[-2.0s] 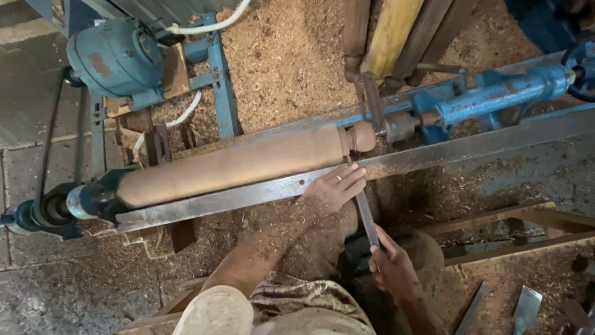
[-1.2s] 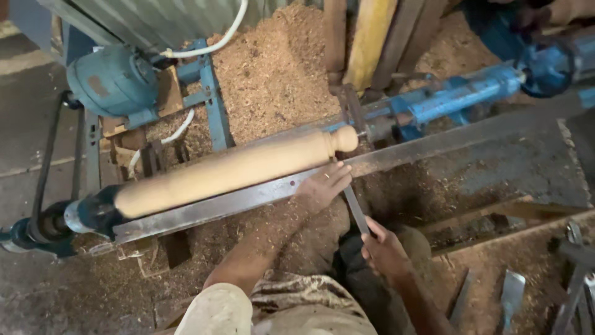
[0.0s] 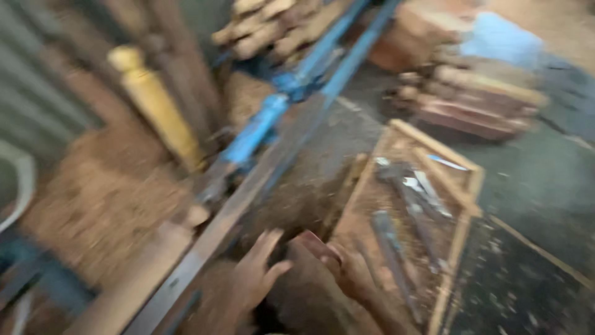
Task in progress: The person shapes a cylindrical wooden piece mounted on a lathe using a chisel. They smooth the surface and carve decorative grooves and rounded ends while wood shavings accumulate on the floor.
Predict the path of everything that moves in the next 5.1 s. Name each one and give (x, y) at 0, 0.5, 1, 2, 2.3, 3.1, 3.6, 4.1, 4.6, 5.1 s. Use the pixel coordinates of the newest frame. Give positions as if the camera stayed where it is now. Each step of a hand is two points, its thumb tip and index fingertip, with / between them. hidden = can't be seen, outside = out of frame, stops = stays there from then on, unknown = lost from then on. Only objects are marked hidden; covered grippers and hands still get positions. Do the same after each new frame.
red-backed sandpaper strip: (316, 247) (265, 250) (257, 261) (257, 262) (259, 261) (256, 260) (258, 266) (262, 264) (258, 265) (255, 264)
left hand: (286, 265)/(276, 236) (229, 221)/(225, 213) (226, 222)/(226, 217) (225, 218)/(225, 216) (229, 214)/(229, 210) (225, 221)/(227, 217) (223, 222)/(224, 221) (225, 214)/(228, 205) (201, 205)/(203, 183) (171, 241)/(188, 188)
right hand: (327, 256)/(327, 253) (234, 231)/(239, 238) (226, 234)/(229, 231) (228, 232)/(228, 231) (229, 230)/(232, 232) (234, 236)/(242, 238) (230, 236)/(239, 238) (234, 231)/(236, 230) (236, 231)/(228, 221) (238, 232)/(226, 223)

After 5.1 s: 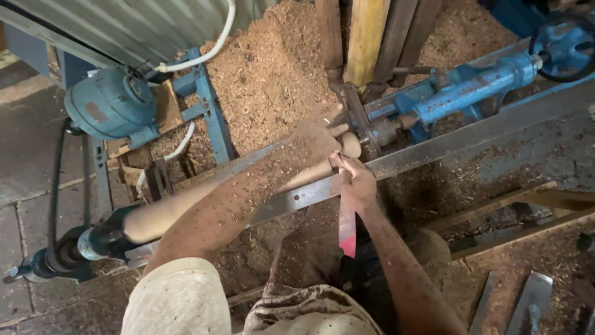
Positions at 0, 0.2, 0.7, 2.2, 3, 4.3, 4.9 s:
red-backed sandpaper strip: (347, 212) (348, 211) (347, 217) (328, 204) (335, 202) (351, 147) (334, 162)
left hand: (284, 146)/(325, 98) (290, 143)/(326, 99) (291, 142)/(320, 113) (349, 143)/(362, 137) (338, 136)/(344, 127) (340, 144)/(340, 126) (333, 144)/(332, 126)
right hand: (343, 168)/(336, 152) (344, 168)/(336, 152) (340, 174)/(339, 155) (340, 158)/(345, 162) (346, 158)/(350, 153) (342, 170)/(344, 147) (333, 179)/(335, 156)

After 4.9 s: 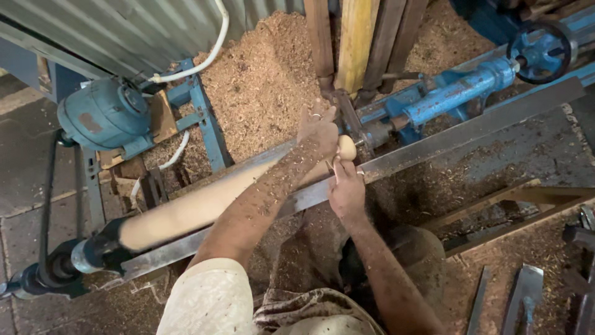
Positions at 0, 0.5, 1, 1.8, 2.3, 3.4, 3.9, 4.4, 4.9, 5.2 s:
red-backed sandpaper strip: (335, 163) (353, 193) (348, 198) (350, 195) (373, 186) (346, 152) (348, 150) (355, 165) (350, 155) (348, 155)
left hand: (333, 146)/(331, 129) (345, 147)/(348, 131) (342, 146)/(348, 136) (347, 148)/(353, 136) (365, 137)/(357, 126) (345, 141)/(350, 122) (348, 143)/(346, 128) (346, 142)/(341, 137) (353, 152)/(346, 139) (348, 148)/(346, 137)
right hand: (334, 180)/(336, 157) (350, 158)/(352, 154) (346, 159)/(353, 162) (351, 160)/(361, 170) (364, 162)/(365, 156) (342, 177)/(353, 152) (351, 171)/(358, 149) (358, 162)/(360, 148) (352, 173)/(360, 150) (348, 182)/(356, 158)

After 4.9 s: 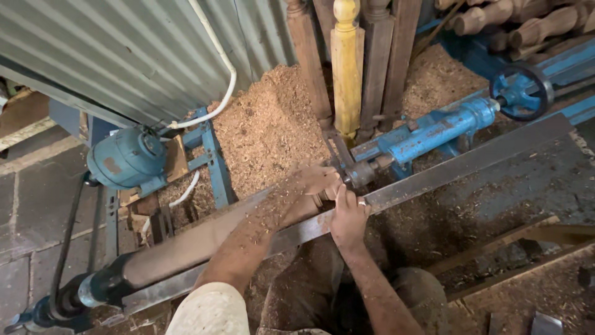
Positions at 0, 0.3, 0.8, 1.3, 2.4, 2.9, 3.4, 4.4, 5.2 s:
red-backed sandpaper strip: (335, 189) (333, 189) (335, 190) (337, 190) (368, 235) (335, 194) (363, 220) (348, 213) (354, 213)
left hand: (338, 186)/(334, 174) (333, 183)/(333, 172) (334, 172)/(330, 157) (340, 194)/(339, 186) (335, 188)/(332, 163) (341, 181)/(332, 180) (347, 182)/(340, 169) (343, 172)/(345, 168) (350, 165)/(350, 161)
right hand: (336, 207)/(342, 185) (333, 215)/(339, 192) (340, 210)/(341, 192) (336, 209)/(344, 186) (325, 215)/(336, 194) (336, 204)/(342, 187) (349, 189)/(351, 189) (342, 191)/(352, 201) (350, 190)/(354, 200)

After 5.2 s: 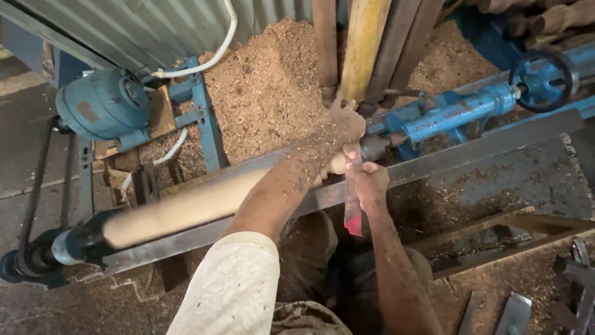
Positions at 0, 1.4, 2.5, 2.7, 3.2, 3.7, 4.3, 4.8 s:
red-backed sandpaper strip: (352, 191) (344, 193) (342, 202) (337, 202) (337, 161) (338, 203) (345, 203) (330, 205)
left hand: (353, 140)/(353, 135) (336, 140)/(343, 135) (340, 144)/(339, 141) (349, 145)/(358, 140) (335, 145)/(338, 139) (327, 148)/(329, 143) (308, 142)/(312, 134) (322, 160)/(327, 145)
right hand: (351, 166)/(354, 177) (341, 167)/(347, 171) (336, 167)/(336, 163) (332, 165)/(337, 165) (335, 165)/(337, 160) (335, 170)/(333, 162) (337, 173)/(334, 171) (329, 171)/(331, 179)

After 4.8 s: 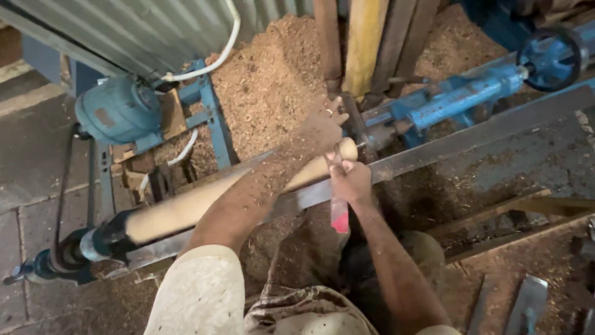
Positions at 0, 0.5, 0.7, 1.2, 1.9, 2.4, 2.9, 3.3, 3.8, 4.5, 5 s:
long flat steel chisel: (516, 306) (516, 306) (516, 306) (503, 323) outside hidden hidden hidden hidden outside outside
red-backed sandpaper strip: (338, 197) (470, 304) (473, 307) (480, 314) (488, 324) (500, 307) (447, 309) (408, 310) (361, 268) outside outside
wide chisel with wooden handle: (531, 311) (531, 311) (531, 311) (531, 311) (506, 327) (523, 303) (401, 315) (409, 299) (361, 275) outside outside
thin narrow steel chisel: (481, 304) (481, 304) (481, 304) (481, 304) (481, 304) outside hidden hidden hidden outside outside
left hand: (328, 153)/(332, 138) (358, 149)/(355, 138) (360, 141)/(360, 129) (218, 216)/(203, 199) (227, 279)/(218, 262) (219, 296)/(209, 287) outside (188, 325)/(186, 323) (185, 307)/(184, 302) (145, 316)/(148, 313) (146, 328)/(149, 319)
right hand: (336, 164)/(338, 172) (510, 263)/(504, 272) (516, 292)/(514, 307) (492, 260)/(498, 265) outside (451, 262)/(481, 268) (321, 225)/(342, 217) (368, 290)/(397, 297) (342, 276)/(368, 283) outside outside

